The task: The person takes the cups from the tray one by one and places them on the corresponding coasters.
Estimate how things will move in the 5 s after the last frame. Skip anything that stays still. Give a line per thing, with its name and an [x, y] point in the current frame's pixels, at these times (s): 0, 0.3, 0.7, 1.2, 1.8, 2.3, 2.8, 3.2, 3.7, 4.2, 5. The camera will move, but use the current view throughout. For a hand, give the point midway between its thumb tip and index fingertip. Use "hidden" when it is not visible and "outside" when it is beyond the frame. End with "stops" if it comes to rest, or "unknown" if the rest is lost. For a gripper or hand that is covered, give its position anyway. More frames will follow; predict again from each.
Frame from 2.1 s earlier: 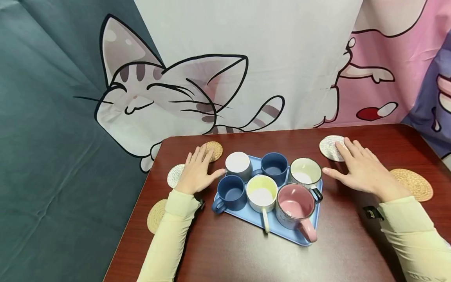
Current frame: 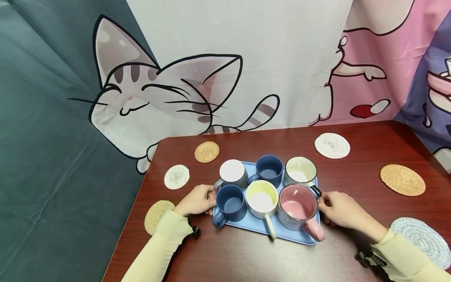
white speckled woven coaster: [333, 146] [333, 146] [333, 146] [333, 146] [333, 146] [333, 146] [332, 146] [331, 146] [324, 146] [310, 147] [296, 148]
left hand: [216, 202] [217, 209] [220, 213] [221, 214] [220, 209] [221, 198] stops
right hand: [321, 209] [322, 207] [325, 206] [326, 205] [329, 201] [332, 168] [333, 145] [328, 146] [320, 147] [308, 150] [297, 150]

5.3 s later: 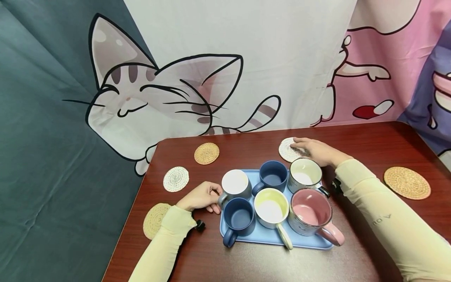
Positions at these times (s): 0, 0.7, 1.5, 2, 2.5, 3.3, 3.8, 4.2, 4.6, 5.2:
large tan wicker coaster: [407, 183] [407, 183] [407, 183] [407, 182] [406, 181] [393, 177] [372, 168] [355, 162] [345, 158] [333, 153]
right hand: [296, 152] [296, 152] [337, 154] [374, 165] [397, 172] [387, 175] [366, 167] [350, 161] [339, 157] [328, 152]

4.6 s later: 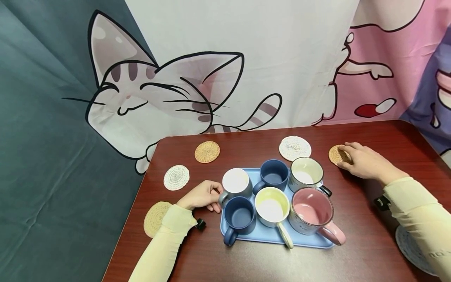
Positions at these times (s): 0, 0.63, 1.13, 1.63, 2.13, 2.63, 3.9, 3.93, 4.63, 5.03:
large tan wicker coaster: [346, 157] [335, 152] [331, 151] stops
right hand: [340, 156] [330, 151] [325, 149] [324, 149] [323, 149] [323, 149] [357, 163] [358, 165] [386, 198] [410, 222]

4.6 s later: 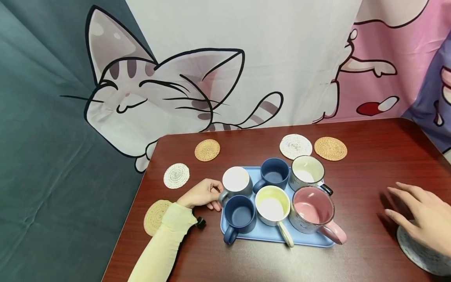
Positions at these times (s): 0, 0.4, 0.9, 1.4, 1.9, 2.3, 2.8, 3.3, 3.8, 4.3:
pale blue woven coaster: [428, 248] [428, 248] [427, 247] [420, 236] [398, 205] [386, 185] [376, 166] [372, 157] [369, 151] hidden
right hand: [388, 197] [412, 222] [412, 233] [402, 227] [384, 201] [374, 182] [364, 163] [360, 153] [358, 148] unknown

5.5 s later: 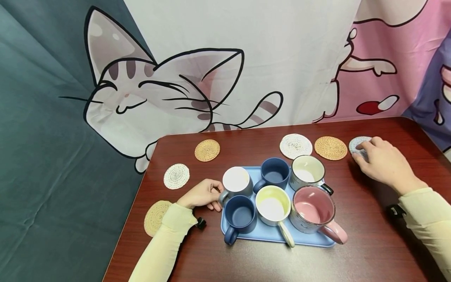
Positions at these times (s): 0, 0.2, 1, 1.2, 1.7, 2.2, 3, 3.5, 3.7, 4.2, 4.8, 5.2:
small tan wicker coaster: [207, 150] [207, 150] [207, 150] [207, 150] [207, 150] [207, 150] [208, 150] [207, 150] [207, 150] [211, 150] [222, 150] [230, 150]
left hand: [221, 197] [221, 197] [221, 197] [222, 197] [222, 197] [221, 197] [210, 157] [209, 152] [210, 154] [213, 155] [221, 154] [228, 154]
right hand: [358, 153] [352, 163] [335, 195] [335, 197] stops

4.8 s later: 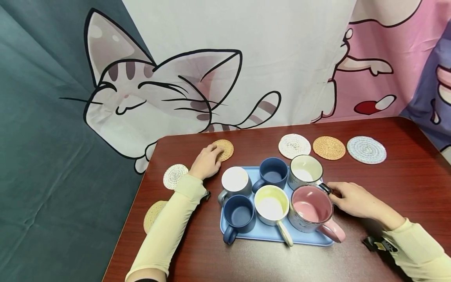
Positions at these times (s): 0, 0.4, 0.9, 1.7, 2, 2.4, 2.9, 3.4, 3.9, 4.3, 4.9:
small tan wicker coaster: [221, 150] [229, 150] [238, 151] [249, 151] stops
left hand: [221, 154] [227, 154] [235, 154] [245, 154] [245, 154] [242, 153] [227, 156] [201, 168] [182, 175] [177, 179] [179, 179]

